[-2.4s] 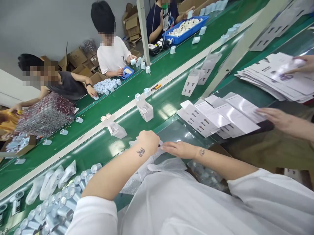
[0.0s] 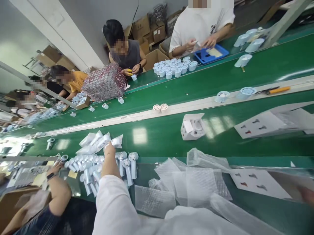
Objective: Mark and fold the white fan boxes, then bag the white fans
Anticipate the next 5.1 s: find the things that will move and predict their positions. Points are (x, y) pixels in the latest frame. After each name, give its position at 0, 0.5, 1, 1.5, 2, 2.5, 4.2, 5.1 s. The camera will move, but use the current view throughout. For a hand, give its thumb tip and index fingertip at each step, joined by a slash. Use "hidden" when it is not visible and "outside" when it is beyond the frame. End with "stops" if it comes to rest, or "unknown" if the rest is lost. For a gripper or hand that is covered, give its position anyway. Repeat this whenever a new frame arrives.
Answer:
white fan box: hidden (254, 177) (261, 182) (235, 171) (239, 178) (243, 181) (173, 117) (173, 117)
bagged white fan: (114, 142) (133, 139) outside outside outside hidden hidden hidden
translucent white bag: hidden hidden hidden hidden hidden hidden (195, 188) (196, 174)
left hand: (113, 147)/(113, 144) (131, 143)/(129, 140) (275, 194)/(275, 183) (261, 197)/(257, 173) outside outside unknown

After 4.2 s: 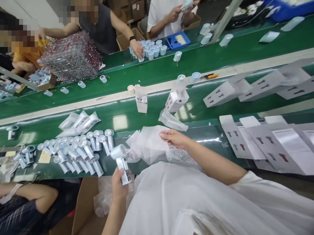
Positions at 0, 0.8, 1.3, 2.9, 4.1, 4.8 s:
white fan box: (235, 138) (235, 138) (235, 138) (235, 138) (235, 138) (194, 118)
white handheld fan: hidden (192, 149) (181, 154) (189, 153) (174, 148) (200, 115)
translucent white bag: (152, 142) (156, 137) (166, 137) (177, 143) (185, 147) (208, 114)
right hand: (159, 136)/(160, 135) (192, 143)/(186, 147) (180, 147)/(174, 145) unknown

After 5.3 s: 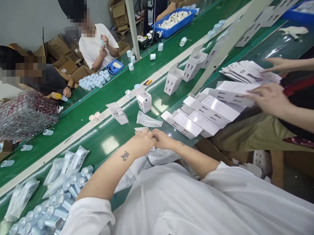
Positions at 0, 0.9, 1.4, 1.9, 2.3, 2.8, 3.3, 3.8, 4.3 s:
white fan box: (143, 133) (105, 127) (108, 121) stops
white fan box: (178, 125) (180, 126) (159, 129) (135, 133) (124, 137) (126, 140) (130, 139) (127, 135) (128, 141)
bagged white fan: (78, 161) (78, 161) (83, 151) (88, 151) (93, 150) (113, 139) hidden hidden hidden
crumpled translucent bag: (149, 120) (149, 120) (149, 120) (149, 120) (149, 120) (149, 120) (149, 120) (149, 113) hidden
bubble wrap bag: (163, 156) (163, 156) (163, 156) (163, 156) (163, 156) (163, 156) (157, 155) hidden hidden
left hand: (149, 142)/(152, 145) (109, 132)/(108, 134) (85, 153)/(81, 153) unknown
right hand: (152, 141)/(154, 140) (174, 125)/(176, 117) unknown

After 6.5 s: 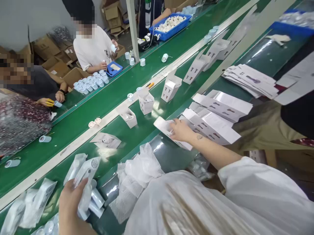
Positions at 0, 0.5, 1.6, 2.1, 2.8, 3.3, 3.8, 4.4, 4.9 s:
white fan box: (169, 131) (149, 138) (159, 145) (98, 151) (104, 144) stops
white fan box: (194, 127) (194, 127) hidden (155, 140) (133, 168) (134, 161) (133, 165) (125, 165) (72, 173)
bagged white fan: (111, 156) (154, 150) hidden hidden hidden hidden hidden hidden hidden
bagged white fan: (75, 168) (75, 168) (75, 168) (75, 168) (81, 161) (116, 182) (130, 179) hidden hidden
right hand: (170, 136)/(169, 127) (156, 152)/(154, 136) unknown

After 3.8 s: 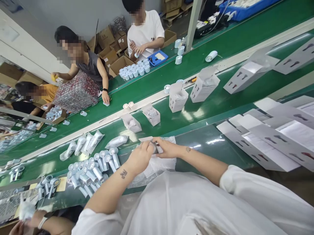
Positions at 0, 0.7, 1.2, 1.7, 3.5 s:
white fan box: (153, 146) (146, 144) (110, 130) (112, 123) (112, 123)
white fan box: (240, 144) (240, 144) (240, 144) (209, 127) (152, 137)
left hand: (150, 154)/(154, 149) (147, 155)/(155, 149) (109, 137)/(110, 132) (112, 133)/(113, 134) (158, 149)/(159, 147)
right hand: (158, 156)/(151, 143) (181, 136)/(177, 127) unknown

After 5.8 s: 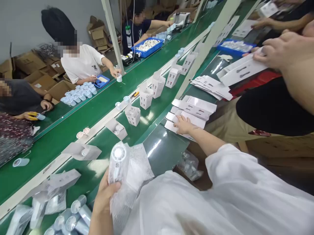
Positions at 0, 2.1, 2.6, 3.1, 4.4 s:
white fan box: (54, 185) (72, 173) (85, 155) stops
white fan box: (178, 125) (65, 216) (55, 200) (20, 217) (54, 176)
bagged white fan: hidden (96, 196) (86, 185) (50, 202) hidden
bagged white fan: hidden (43, 199) (43, 199) hidden (88, 193)
right hand: (177, 133)/(175, 127) (103, 199)/(90, 193) (90, 190)/(81, 181) (56, 209)/(49, 193) (165, 135)/(164, 128)

